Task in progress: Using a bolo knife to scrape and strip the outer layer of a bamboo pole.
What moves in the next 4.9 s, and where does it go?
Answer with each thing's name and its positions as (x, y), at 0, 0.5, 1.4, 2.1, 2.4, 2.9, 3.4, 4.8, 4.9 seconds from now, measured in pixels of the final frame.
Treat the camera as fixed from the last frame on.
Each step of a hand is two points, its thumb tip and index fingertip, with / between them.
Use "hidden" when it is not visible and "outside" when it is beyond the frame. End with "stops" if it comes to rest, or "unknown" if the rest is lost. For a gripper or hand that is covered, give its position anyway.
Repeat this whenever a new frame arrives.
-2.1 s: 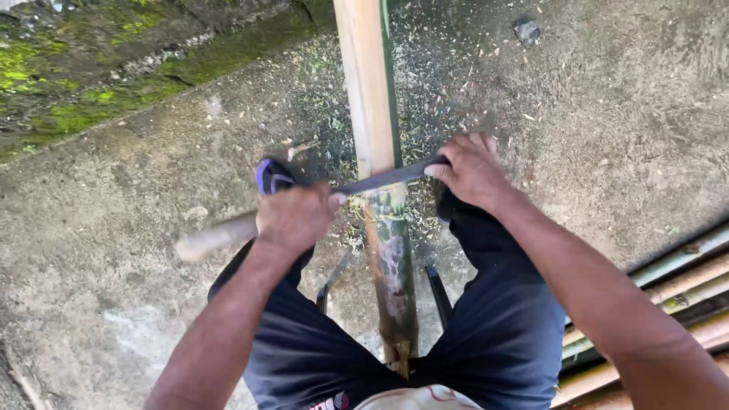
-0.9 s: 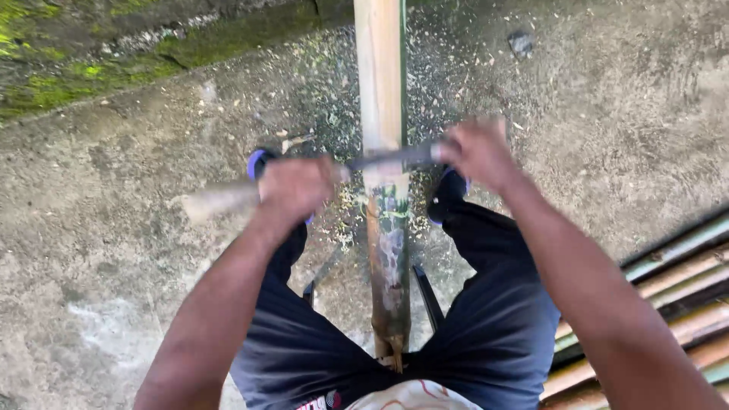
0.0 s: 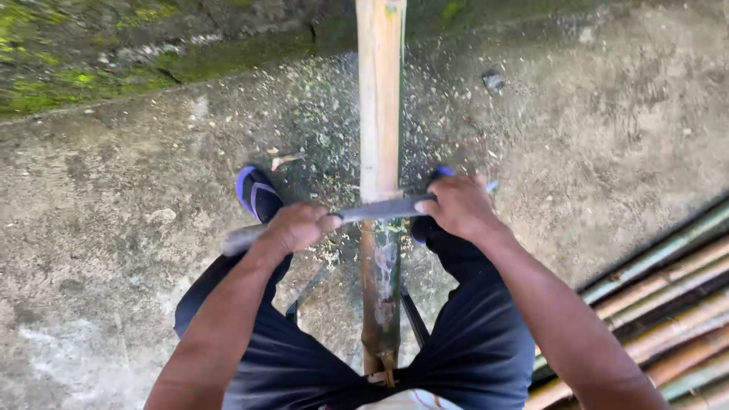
bolo knife with wooden handle: (359, 213) (361, 172) (371, 184) (366, 176) (354, 201) (246, 137) (230, 119) (334, 279) (371, 239)
left hand: (336, 208)/(321, 215) (359, 177)/(331, 189) (368, 193)/(349, 205) (348, 186)/(329, 190) (342, 207)/(323, 212) (259, 187)/(279, 209) (244, 158)/(267, 183) (341, 291)/(322, 273) (354, 274)/(329, 266)
right hand: (418, 203)/(433, 194) (424, 164)/(432, 165) (428, 165)/(435, 165) (434, 166)/(442, 166) (435, 193)/(452, 174) (361, 166)/(385, 126) (357, 68)/(357, 42) (501, 216)/(480, 190) (482, 186)/(461, 175)

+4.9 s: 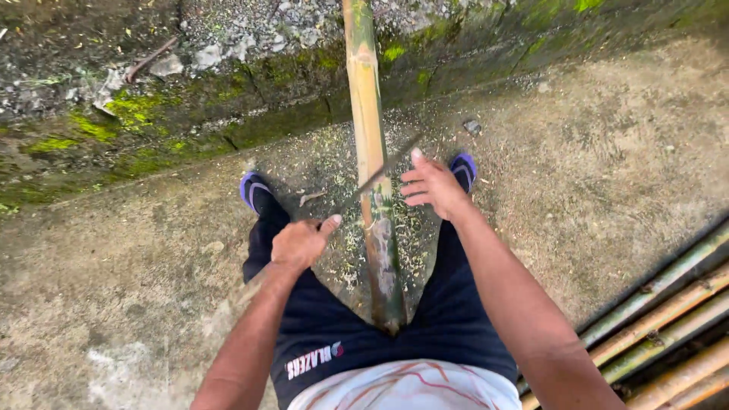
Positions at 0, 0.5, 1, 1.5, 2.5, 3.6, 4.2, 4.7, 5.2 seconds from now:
bolo knife with wooden handle: (351, 198) (341, 146) (345, 81) (345, 70) (342, 70) (342, 75) (346, 76) (348, 62) (340, 81)
left hand: (338, 217)/(324, 228) (344, 147)/(321, 161) (349, 83)/(324, 96) (348, 72)/(324, 84) (351, 69)/(320, 83) (349, 75)/(323, 89) (349, 80)/(325, 95) (345, 59)/(321, 79) (353, 64)/(324, 84)
right hand: (420, 151)/(414, 160) (407, 115)/(402, 127) (411, 59)/(407, 66) (410, 58)/(404, 65) (410, 57)/(406, 66) (406, 56)/(399, 61) (405, 54)/(398, 61) (405, 39)/(401, 47) (406, 69)/(402, 71)

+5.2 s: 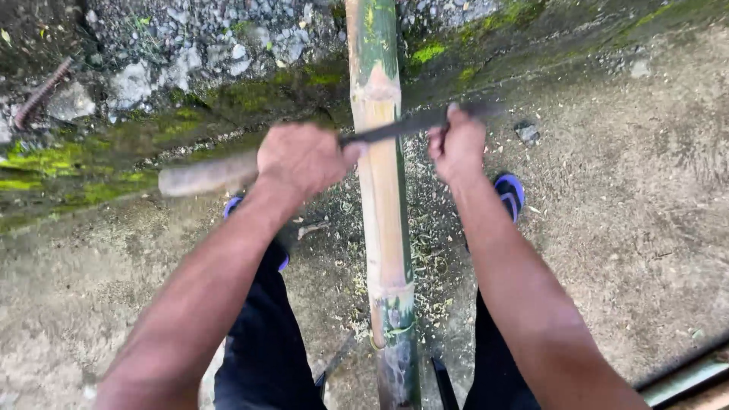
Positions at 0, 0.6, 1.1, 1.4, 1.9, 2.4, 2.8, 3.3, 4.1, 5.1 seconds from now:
bolo knife with wooden handle: (349, 141) (349, 150) (350, 119) (363, 142) (371, 116) (353, 158) (366, 158) (355, 100) (229, 276) (237, 374)
left hand: (367, 138)/(320, 165) (362, 146)/(318, 171) (348, 134)/(314, 144) (345, 154)/(320, 160) (350, 150)/(321, 161) (350, 168)/(319, 181) (350, 183)/(326, 191) (337, 134)/(331, 134) (265, 303)/(279, 291) (269, 385)/(283, 366)
right hand: (457, 100)/(450, 104) (460, 96)/(453, 104) (455, 78)/(448, 88) (452, 87)/(447, 90) (460, 73)/(458, 89) (451, 102)/(445, 109) (448, 106)/(442, 119) (410, 27)/(409, 37) (400, 337)/(425, 305) outside

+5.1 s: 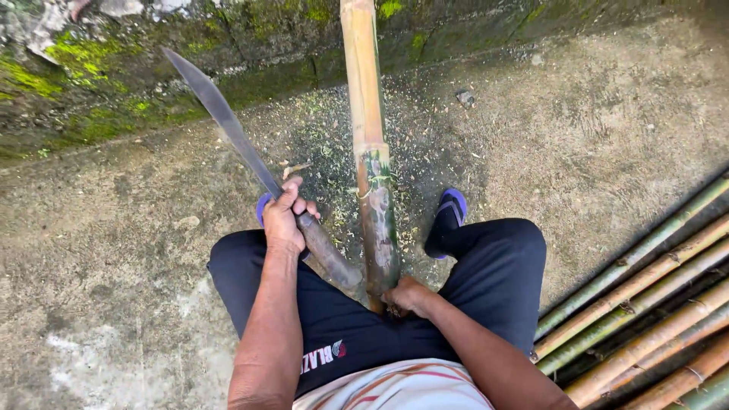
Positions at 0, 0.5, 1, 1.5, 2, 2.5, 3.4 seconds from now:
bolo knife with wooden handle: (267, 178) (274, 187) (279, 191) (284, 191) (278, 195) (285, 198) (283, 201)
partly stripped bamboo pole: (371, 150) (373, 147) (372, 149) (371, 146) (379, 140) (381, 136) (388, 125)
left hand: (292, 184)/(299, 181) (298, 190)/(304, 188) (302, 196)/(307, 189) (309, 204)/(313, 196) (305, 207)/(309, 199) stops
right hand: (383, 299)/(389, 301) (383, 297)/(385, 287) (377, 262)/(375, 240) (368, 253)/(382, 230) (372, 243)/(398, 223) (372, 239)/(398, 212) (381, 244)/(402, 221)

